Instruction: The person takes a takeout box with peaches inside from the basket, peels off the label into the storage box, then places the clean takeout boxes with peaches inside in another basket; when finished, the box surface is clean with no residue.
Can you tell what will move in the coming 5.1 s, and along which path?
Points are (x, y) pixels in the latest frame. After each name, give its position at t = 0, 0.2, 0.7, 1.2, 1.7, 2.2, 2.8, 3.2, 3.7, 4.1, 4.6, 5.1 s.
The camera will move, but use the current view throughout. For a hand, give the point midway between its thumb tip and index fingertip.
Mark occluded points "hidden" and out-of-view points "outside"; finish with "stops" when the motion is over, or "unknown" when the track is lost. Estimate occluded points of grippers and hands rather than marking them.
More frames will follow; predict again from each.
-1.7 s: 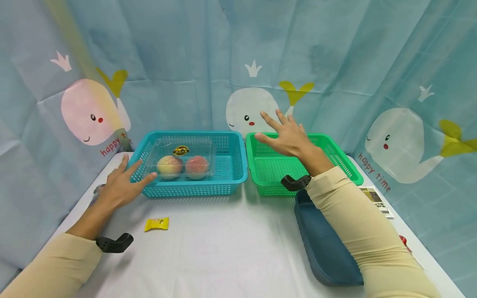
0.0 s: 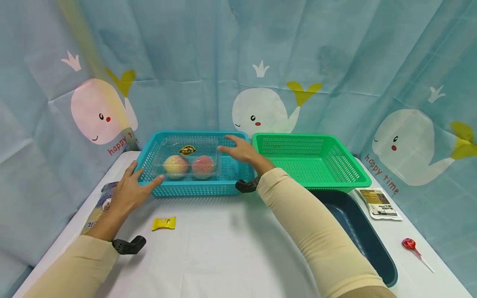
clear plastic takeout box with two peaches: (186, 159) (186, 159) (186, 159) (186, 157) (187, 155) (191, 146) (205, 157) (217, 173) (232, 196) (237, 214) (235, 228) (237, 229)
round black and gold label: (187, 150) (187, 150) (187, 149) (187, 148) (187, 147) (192, 135) (207, 144) (220, 161) (235, 183) (240, 203) (237, 217) (238, 219)
right hand: (215, 141) (211, 146) (204, 151) (200, 150) (203, 145) (214, 138) (235, 149) (252, 168) (269, 195) (273, 213) (268, 226) (268, 228)

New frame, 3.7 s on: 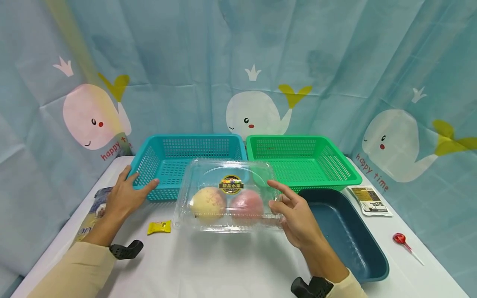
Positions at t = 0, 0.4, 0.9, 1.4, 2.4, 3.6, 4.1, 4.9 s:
clear plastic takeout box with two peaches: (228, 196) (234, 214) (232, 228) stops
round black and gold label: (231, 184) (236, 203) (234, 217) stops
left hand: (138, 177) (138, 176) (138, 176) (139, 177) (91, 190) (99, 201) (125, 209) (169, 216)
right hand: (265, 194) (269, 212) (264, 226) stops

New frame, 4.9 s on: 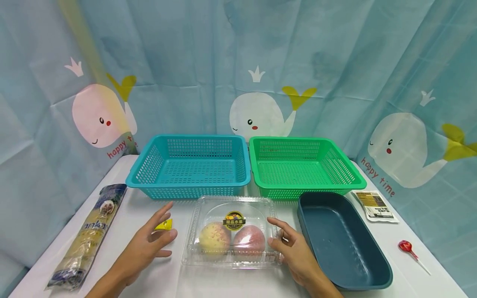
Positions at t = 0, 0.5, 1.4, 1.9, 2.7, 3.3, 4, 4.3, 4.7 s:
left hand: (169, 215) (188, 215) (202, 221) stops
right hand: (264, 231) (263, 231) (265, 232) (282, 218) (257, 193) (234, 204) (229, 215) (229, 216) (232, 212)

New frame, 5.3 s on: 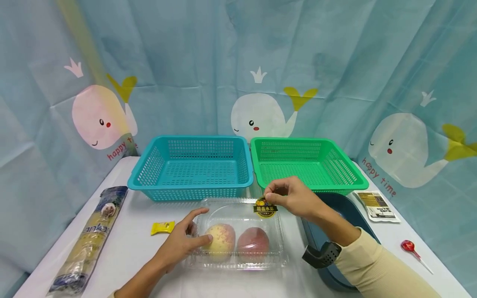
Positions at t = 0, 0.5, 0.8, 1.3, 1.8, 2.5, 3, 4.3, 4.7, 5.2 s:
clear plastic takeout box with two peaches: (237, 233) (237, 234) (238, 234) (237, 234) (237, 233) (237, 233) (237, 233) (235, 231) (239, 220) (266, 181)
round black and gold label: (265, 208) (310, 209) (325, 212) (329, 224) (326, 237) stops
left hand: (205, 224) (205, 225) (205, 225) (205, 225) (204, 225) (204, 224) (204, 225) (197, 224) (196, 209) (220, 167)
right hand: (261, 201) (306, 200) (323, 206) (326, 219) (324, 230) (328, 209) (347, 181) stops

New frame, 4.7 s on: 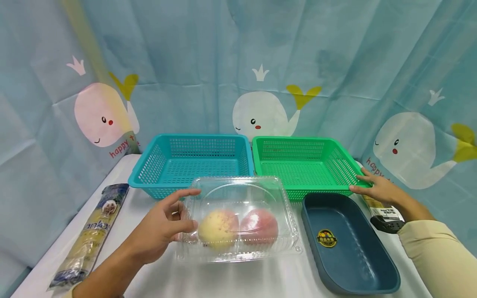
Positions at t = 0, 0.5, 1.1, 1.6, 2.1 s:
clear plastic takeout box with two peaches: (238, 219) (265, 180) (301, 153) (314, 160) (317, 164)
left hand: (194, 208) (219, 165) (265, 136) (283, 143) (290, 153)

